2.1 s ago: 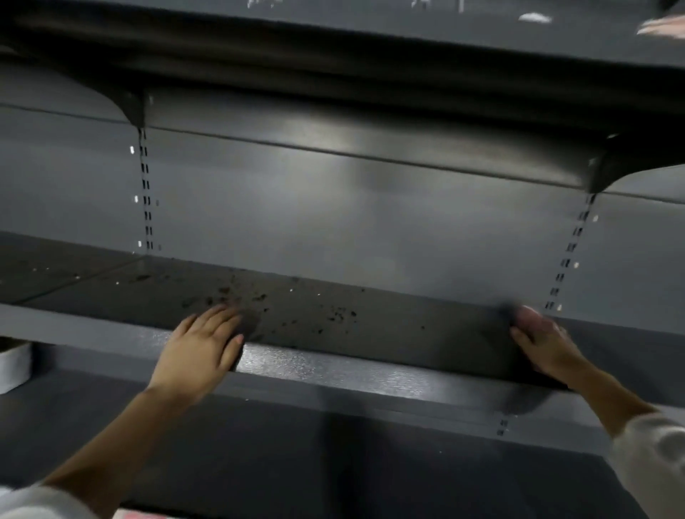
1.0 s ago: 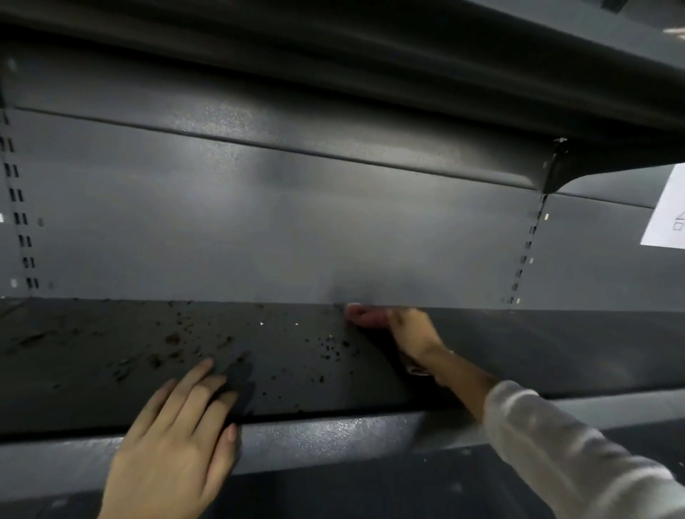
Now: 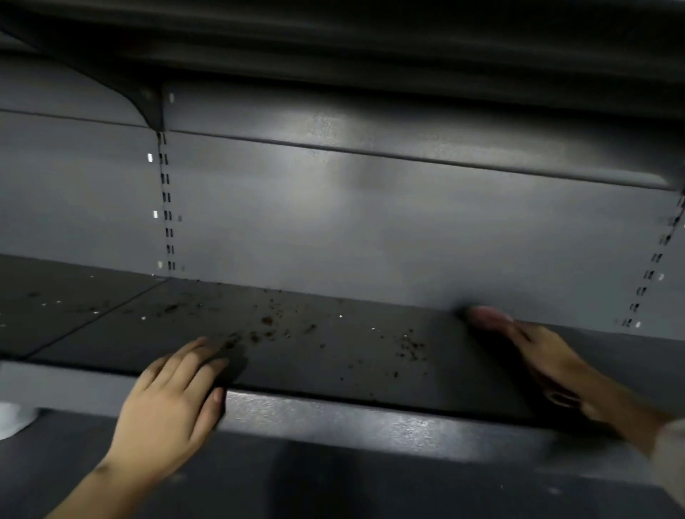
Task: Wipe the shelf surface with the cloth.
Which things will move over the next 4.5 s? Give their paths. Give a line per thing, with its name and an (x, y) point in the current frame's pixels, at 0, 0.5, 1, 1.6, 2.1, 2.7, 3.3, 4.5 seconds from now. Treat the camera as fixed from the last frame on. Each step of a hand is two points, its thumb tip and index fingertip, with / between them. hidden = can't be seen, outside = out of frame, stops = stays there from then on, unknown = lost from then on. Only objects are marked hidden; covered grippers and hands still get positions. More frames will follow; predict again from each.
pink cleaning cloth: (492, 320) (362, 322) (425, 337) (355, 297) (324, 292) (289, 294) (350, 321) (176, 296)
pile of brown and white crumbs: (310, 336) (310, 336) (310, 336) (310, 336) (310, 336) (310, 336) (310, 336) (144, 312)
left hand: (226, 371)/(226, 368) (200, 376)/(209, 374) (171, 364)/(200, 369) (153, 346)/(177, 353) (169, 349)/(184, 356) (169, 367)/(183, 353) (85, 371)/(109, 352) (22, 365)/(53, 349)
right hand: (480, 328)/(472, 326) (368, 331)/(365, 323) (403, 357)/(416, 338) (354, 298)/(347, 294) (318, 305)/(313, 307) (289, 298)/(286, 300) (353, 338)/(346, 320) (189, 295)/(179, 287)

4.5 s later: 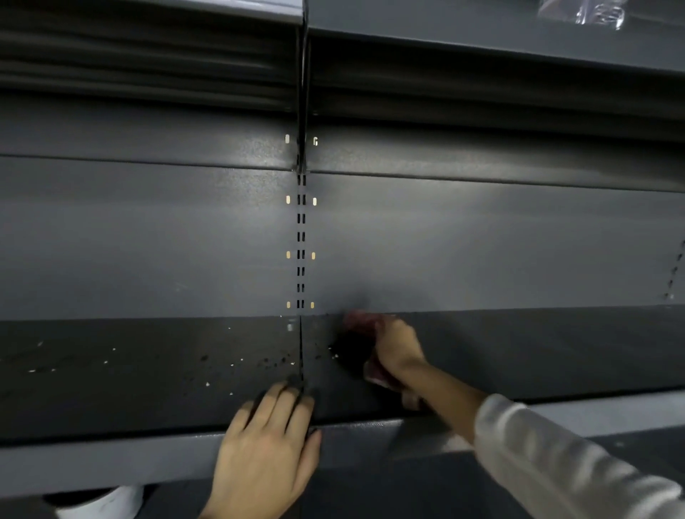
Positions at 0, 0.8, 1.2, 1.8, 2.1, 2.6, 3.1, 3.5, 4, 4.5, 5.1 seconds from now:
pink cleaning cloth: (368, 334) (377, 315) (378, 322) (370, 330) (336, 324) (345, 336) (327, 343) (438, 345) (363, 341) (258, 345) (301, 324)
pile of brown and white crumbs: (349, 355) (349, 357) (349, 357) (349, 357) (349, 357) (348, 362) (339, 368) (345, 374) (319, 369) (237, 379) (259, 389)
left hand: (314, 429)/(306, 408) (309, 398)/(298, 412) (310, 397)/(294, 422) (306, 399)/(299, 410) (311, 417)/(303, 413) (309, 428)/(302, 410) (306, 429)/(300, 413) (244, 432)/(243, 407) (175, 425)/(197, 426) (190, 434)/(197, 413) (188, 409)/(210, 414)
right hand: (385, 331)/(360, 325) (389, 300)/(375, 308) (370, 327)/(371, 324) (372, 317)/(368, 327) (338, 315)/(331, 317) (342, 327)/(334, 334) (321, 329)/(318, 339) (442, 339)/(439, 344) (372, 324)/(376, 327) (273, 328)/(267, 336) (309, 311)/(307, 319)

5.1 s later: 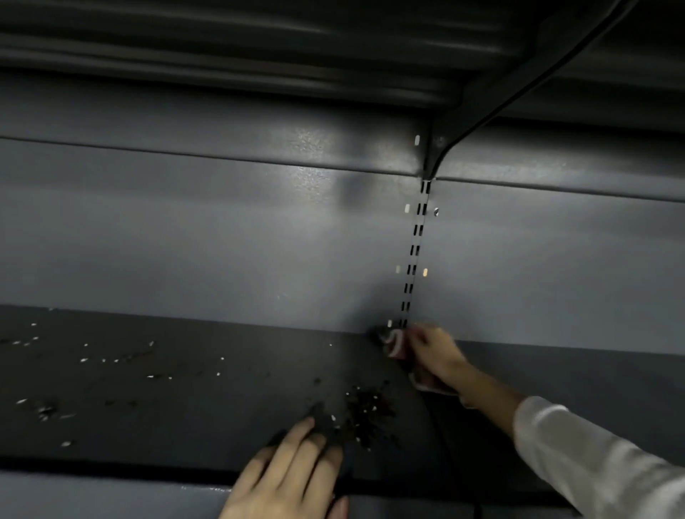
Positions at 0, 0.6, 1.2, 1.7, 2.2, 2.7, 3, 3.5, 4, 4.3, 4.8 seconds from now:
pink cleaning cloth: (405, 348) (381, 352) (325, 359) (410, 374) (296, 389) (294, 398) (276, 376) (292, 351) (310, 344) (227, 373) (253, 401)
pile of brown and white crumbs: (364, 414) (364, 414) (364, 414) (364, 414) (274, 426) (261, 423) (198, 431) (184, 435) (184, 435) (152, 437) (170, 429)
left hand: (347, 465)/(346, 460) (293, 476)/(290, 460) (244, 478)/(254, 463) (243, 497)/(249, 461) (226, 510)/(238, 471) (143, 510)/(181, 467) (146, 488)/(173, 459) (144, 479)/(173, 450) (127, 475)/(161, 447) (106, 486)/(147, 469) outside/(72, 467)
right hand: (416, 334)/(410, 342) (388, 337)/(385, 345) (327, 337)/(326, 347) (408, 345)/(405, 352) (305, 358)/(310, 356) (300, 376)/(310, 376) (282, 348)/(288, 345) (290, 332)/(293, 333) (306, 328)/(309, 326) (228, 335)/(224, 333) (245, 392)/(254, 384)

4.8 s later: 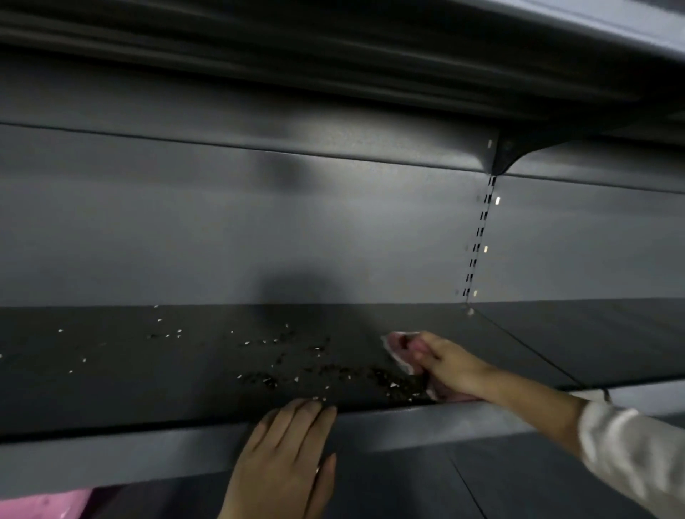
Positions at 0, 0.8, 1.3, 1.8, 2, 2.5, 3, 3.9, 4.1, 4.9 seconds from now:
pink cleaning cloth: (413, 355) (295, 353) (293, 322) (385, 338) (316, 359) (432, 348) (174, 372) (275, 336) (300, 341) (145, 334)
pile of brown and white crumbs: (375, 380) (285, 386) (272, 390) (272, 390) (272, 393) (266, 395) (128, 400) (82, 412) stops
left hand: (332, 428)/(327, 414) (269, 413)/(266, 407) (266, 410)/(267, 430) (268, 415)/(265, 410) (261, 429)/(263, 405) (204, 419)/(203, 414) (84, 441)/(116, 422) (26, 448)/(38, 419) (40, 454)/(55, 418) outside
right hand: (409, 348)/(404, 344) (294, 336)/(296, 337) (292, 305)/(294, 307) (379, 319)/(373, 320) (312, 345)/(310, 340) (428, 337)/(425, 340) (177, 348)/(191, 350) (270, 309)/(264, 307) (299, 324)/(303, 331) (141, 315)/(143, 317)

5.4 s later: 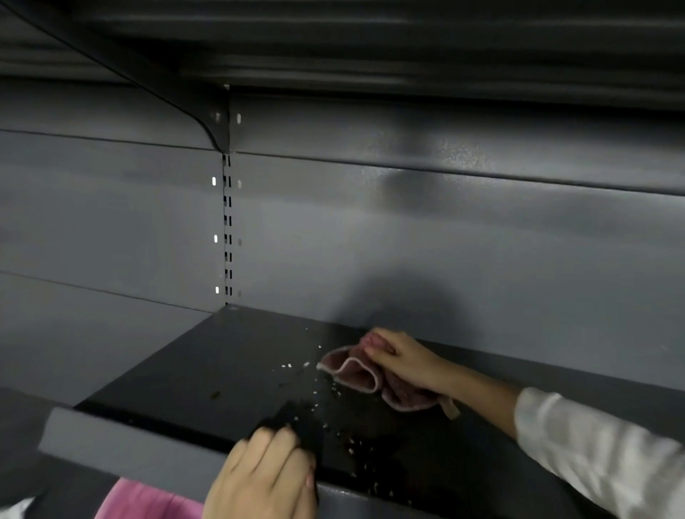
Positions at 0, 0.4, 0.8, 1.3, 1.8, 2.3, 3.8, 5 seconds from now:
pink cleaning cloth: (368, 371) (378, 377) (522, 403) (527, 445) (383, 401) (436, 369) (323, 361) (144, 388)
pile of brown and white crumbs: (369, 458) (369, 458) (369, 458) (369, 458) (291, 442) (213, 429) stops
left hand: (317, 439)/(308, 465) (306, 451)/(305, 458) (299, 461)/(290, 467) (238, 469)/(249, 468) (238, 470)/(254, 457) (250, 471)/(259, 464) (194, 431)/(207, 422) unknown
right hand: (364, 346)/(357, 345) (371, 358)/(366, 359) (514, 392)/(513, 379) (522, 413)/(522, 409) (387, 366)/(382, 366) (433, 347)/(433, 349) (321, 340)/(315, 338) (151, 380)/(126, 373)

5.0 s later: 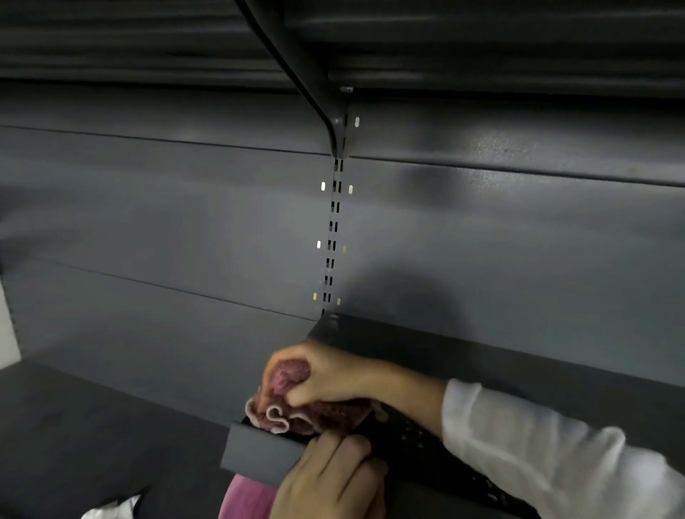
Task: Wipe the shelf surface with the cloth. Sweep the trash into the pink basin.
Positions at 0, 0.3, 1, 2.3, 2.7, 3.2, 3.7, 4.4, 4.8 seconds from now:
pink cleaning cloth: (291, 401) (384, 397) (592, 417) (495, 428) (469, 447) (516, 443) (520, 442) (506, 439) (349, 411)
pink plastic basin: (250, 501) (250, 501) (250, 501) (250, 501) (250, 501) (250, 501) outside (224, 489) outside
pile of brown and white crumbs: (428, 455) (454, 457) (449, 455) (449, 455) (449, 455) (449, 455) (449, 455) (449, 455) (394, 430)
right hand: (296, 393)/(272, 385) (371, 385)/(350, 384) (585, 394)/(558, 379) (512, 417)/(468, 395) (453, 442)/(445, 425) (510, 432)/(496, 432) (510, 442)/(497, 414) (494, 437)/(494, 431) (338, 411)/(338, 389)

